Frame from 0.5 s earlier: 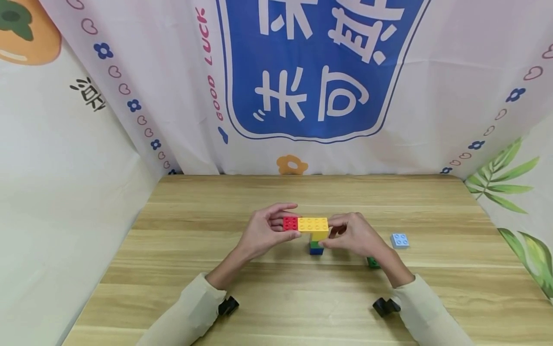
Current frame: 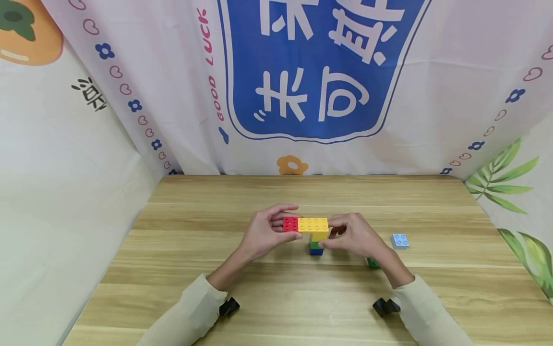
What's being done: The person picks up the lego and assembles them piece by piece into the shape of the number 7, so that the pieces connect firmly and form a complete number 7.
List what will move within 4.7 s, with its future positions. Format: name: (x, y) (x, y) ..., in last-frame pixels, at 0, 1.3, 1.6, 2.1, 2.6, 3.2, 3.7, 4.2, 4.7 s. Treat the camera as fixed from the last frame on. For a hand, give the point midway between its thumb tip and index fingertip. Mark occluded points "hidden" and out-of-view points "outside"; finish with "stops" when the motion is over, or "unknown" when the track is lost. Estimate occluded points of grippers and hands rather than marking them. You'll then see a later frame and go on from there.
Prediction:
long green lego brick: (374, 262) (374, 262) (380, 259) (380, 259) (379, 254) (370, 233) (349, 220) (331, 213) (315, 218)
right hand: (311, 237) (351, 253) (358, 260) (366, 262) (361, 256) (354, 233) (335, 220) (318, 216) (301, 221)

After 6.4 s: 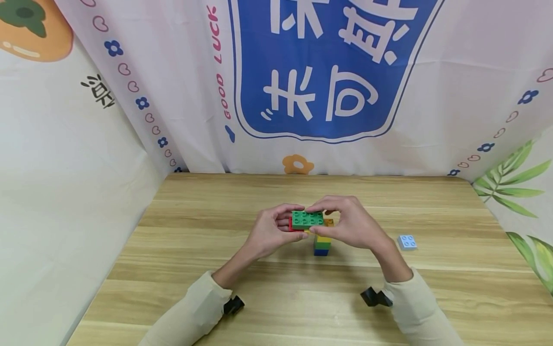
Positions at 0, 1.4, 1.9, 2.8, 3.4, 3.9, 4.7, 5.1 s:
right hand: (300, 222) (298, 223) (298, 223) (301, 222) (302, 223) (302, 223) (309, 229) (308, 230)

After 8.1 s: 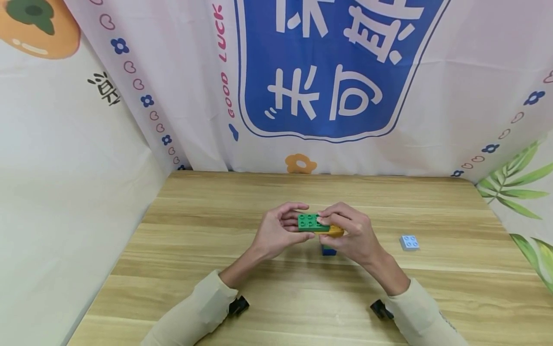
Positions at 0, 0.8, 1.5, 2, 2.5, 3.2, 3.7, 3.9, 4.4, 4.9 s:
long green lego brick: (314, 222) (311, 221) (306, 217) stops
small light blue lego brick: (410, 242) (410, 242) (410, 242) (410, 242) (410, 242) (410, 242) (410, 242) (410, 242) (411, 243) (401, 235)
left hand: (303, 221) (302, 221) (297, 217) (294, 218) stops
right hand: (311, 227) (310, 229) (310, 225) (315, 225) (327, 225) (378, 230) (392, 235) (395, 239) (397, 243) (389, 235)

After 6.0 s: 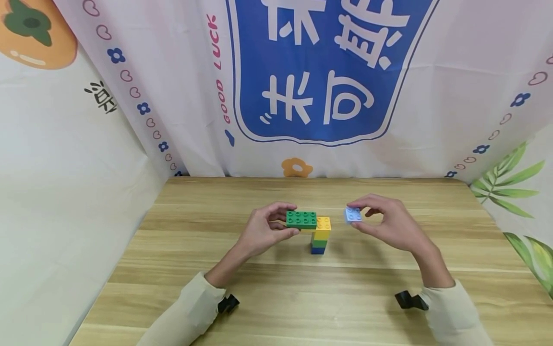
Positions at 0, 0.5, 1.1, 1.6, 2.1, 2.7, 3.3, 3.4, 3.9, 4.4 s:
small light blue lego brick: (353, 214) (332, 214) (324, 218) (324, 220) (323, 221) (324, 222) (324, 215) (324, 213) (324, 214) (320, 220)
right hand: (342, 216) (322, 216) (313, 221) (314, 223) (313, 224) (312, 224) (316, 217) (316, 217) (318, 215) (314, 221)

